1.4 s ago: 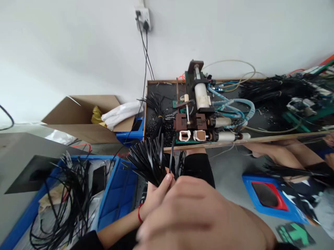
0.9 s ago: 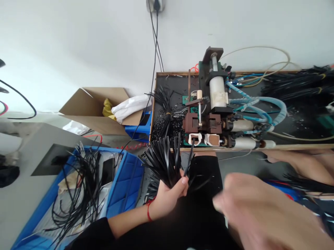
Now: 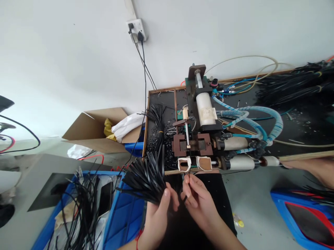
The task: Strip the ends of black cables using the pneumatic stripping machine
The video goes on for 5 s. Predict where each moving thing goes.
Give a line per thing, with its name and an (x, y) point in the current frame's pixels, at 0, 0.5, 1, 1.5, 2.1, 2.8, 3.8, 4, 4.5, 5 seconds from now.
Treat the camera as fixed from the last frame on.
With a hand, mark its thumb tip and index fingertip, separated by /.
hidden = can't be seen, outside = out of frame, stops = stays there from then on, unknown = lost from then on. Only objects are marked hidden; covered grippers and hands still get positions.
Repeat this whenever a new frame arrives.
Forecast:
bundle of black cables: (150, 181) (150, 179) (152, 181) (151, 194) (153, 187) (152, 184) (151, 190) (153, 188) (149, 183) (151, 184)
single black cable: hidden hidden hidden (169, 182) (183, 184) (192, 174) hidden hidden hidden hidden
single black cable: hidden hidden hidden hidden hidden (173, 173) (177, 183) (178, 182) (190, 175) (190, 176)
left hand: (167, 188)/(175, 204) (167, 188)/(173, 193) (171, 191)/(172, 201) (172, 209)/(172, 210) (174, 199)/(178, 196) (175, 191)/(182, 201) (172, 199)/(174, 198) (175, 198)/(176, 201) (171, 190)/(178, 188) (172, 191)/(177, 198)
right hand: (188, 177)/(186, 183) (189, 176)/(186, 181) (189, 177)/(185, 180) (174, 193)/(183, 200) (180, 187)/(174, 194) (193, 173)/(193, 184) (175, 188)/(189, 197) (180, 186)/(178, 184) (191, 172)/(188, 179) (190, 175)/(188, 180)

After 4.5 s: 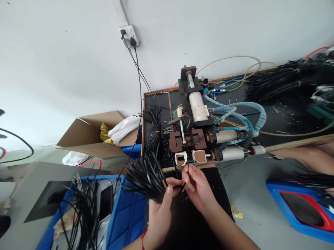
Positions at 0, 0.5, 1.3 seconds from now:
bundle of black cables: (149, 180) (151, 180) (146, 191)
left hand: (171, 185)/(177, 182) (171, 186)/(177, 192) (169, 198)/(168, 201)
right hand: (188, 166)/(185, 172) (187, 169)/(185, 174) (171, 190)/(173, 191)

